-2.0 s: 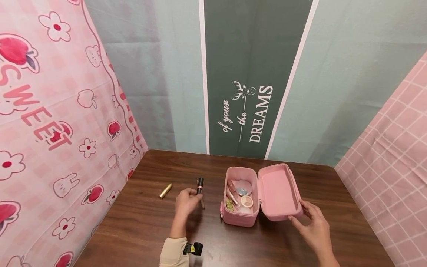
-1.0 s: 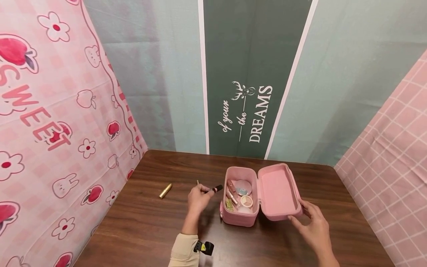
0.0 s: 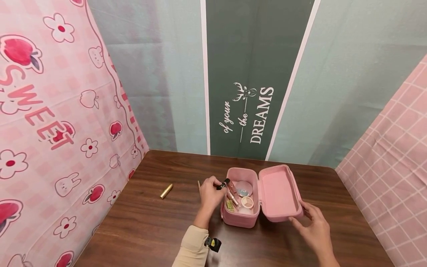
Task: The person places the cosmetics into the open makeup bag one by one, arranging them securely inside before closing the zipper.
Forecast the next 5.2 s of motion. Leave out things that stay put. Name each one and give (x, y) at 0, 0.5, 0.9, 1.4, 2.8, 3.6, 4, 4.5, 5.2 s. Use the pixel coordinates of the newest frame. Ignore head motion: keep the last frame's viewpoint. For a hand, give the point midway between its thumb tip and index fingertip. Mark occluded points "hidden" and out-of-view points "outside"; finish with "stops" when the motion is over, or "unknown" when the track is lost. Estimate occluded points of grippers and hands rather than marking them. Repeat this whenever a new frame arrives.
black lipstick tube: (223, 184) (228, 184) (230, 182) hidden (230, 202) stops
left hand: (227, 189) (235, 188) (235, 187) (237, 187) (228, 198) (214, 203) (206, 203) (196, 203) (183, 201)

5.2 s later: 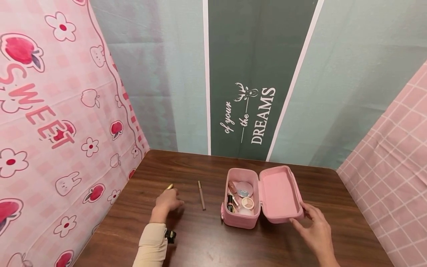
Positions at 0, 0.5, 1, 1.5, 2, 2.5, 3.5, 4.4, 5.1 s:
gold cosmetic tube: (169, 188) (169, 188) (169, 188) (167, 191) (167, 190) (168, 190) (171, 190) (178, 189) (186, 187)
left hand: (183, 201) (178, 195) (172, 194) (170, 193) (169, 192) (169, 193) (172, 196) (181, 195) (189, 193)

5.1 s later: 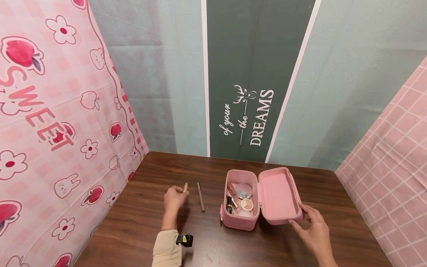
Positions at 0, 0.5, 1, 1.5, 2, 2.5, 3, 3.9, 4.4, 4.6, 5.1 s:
gold cosmetic tube: (185, 188) (194, 187) (203, 186) (212, 186) (219, 185) (224, 183) (228, 182) (229, 189) stops
left hand: (188, 195) (198, 194) (207, 192) (217, 191) (223, 189) (227, 189) (232, 186) (234, 181) (232, 181) (232, 184) (227, 189)

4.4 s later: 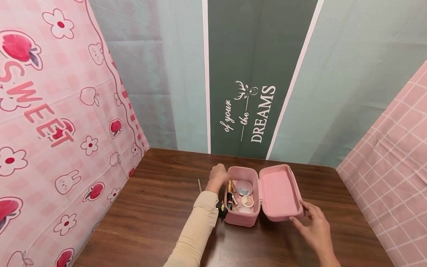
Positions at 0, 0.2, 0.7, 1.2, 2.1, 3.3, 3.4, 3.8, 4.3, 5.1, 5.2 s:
slim rose-brown makeup pencil: (199, 186) (199, 186) (199, 186) (199, 186) (199, 186) (202, 191) (202, 191) (200, 192) (199, 190) (209, 188) (211, 187)
left hand: (233, 178) (233, 181) (228, 186) (225, 190) (212, 196) (204, 200) (203, 201) (204, 201) (203, 199) (212, 198) (214, 197)

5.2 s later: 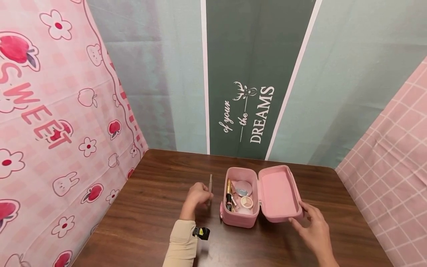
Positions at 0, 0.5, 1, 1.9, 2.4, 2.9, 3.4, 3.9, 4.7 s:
slim rose-brown makeup pencil: (210, 188) (217, 186) (223, 184) (231, 184) (233, 184) (242, 197) stops
left hand: (213, 198) (221, 194) (227, 192) (236, 190) (237, 189) (236, 190) (236, 188) (234, 190) (233, 210)

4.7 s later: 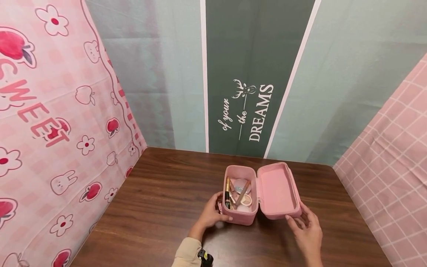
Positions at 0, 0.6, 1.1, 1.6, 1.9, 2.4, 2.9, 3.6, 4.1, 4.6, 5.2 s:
pink makeup case with hinged lid: (258, 194) (258, 193) (257, 192) (256, 191) (255, 191) (250, 191) (246, 189) (243, 188) stops
left hand: (232, 207) (232, 208) (231, 209) (228, 210) (226, 209) (225, 207) (225, 208) (225, 208) (224, 208) (224, 207) (230, 188)
right hand: (300, 213) (300, 211) (298, 207) (294, 203) (293, 201) (279, 198) (258, 198) (239, 203) (233, 206) (242, 209) (266, 208)

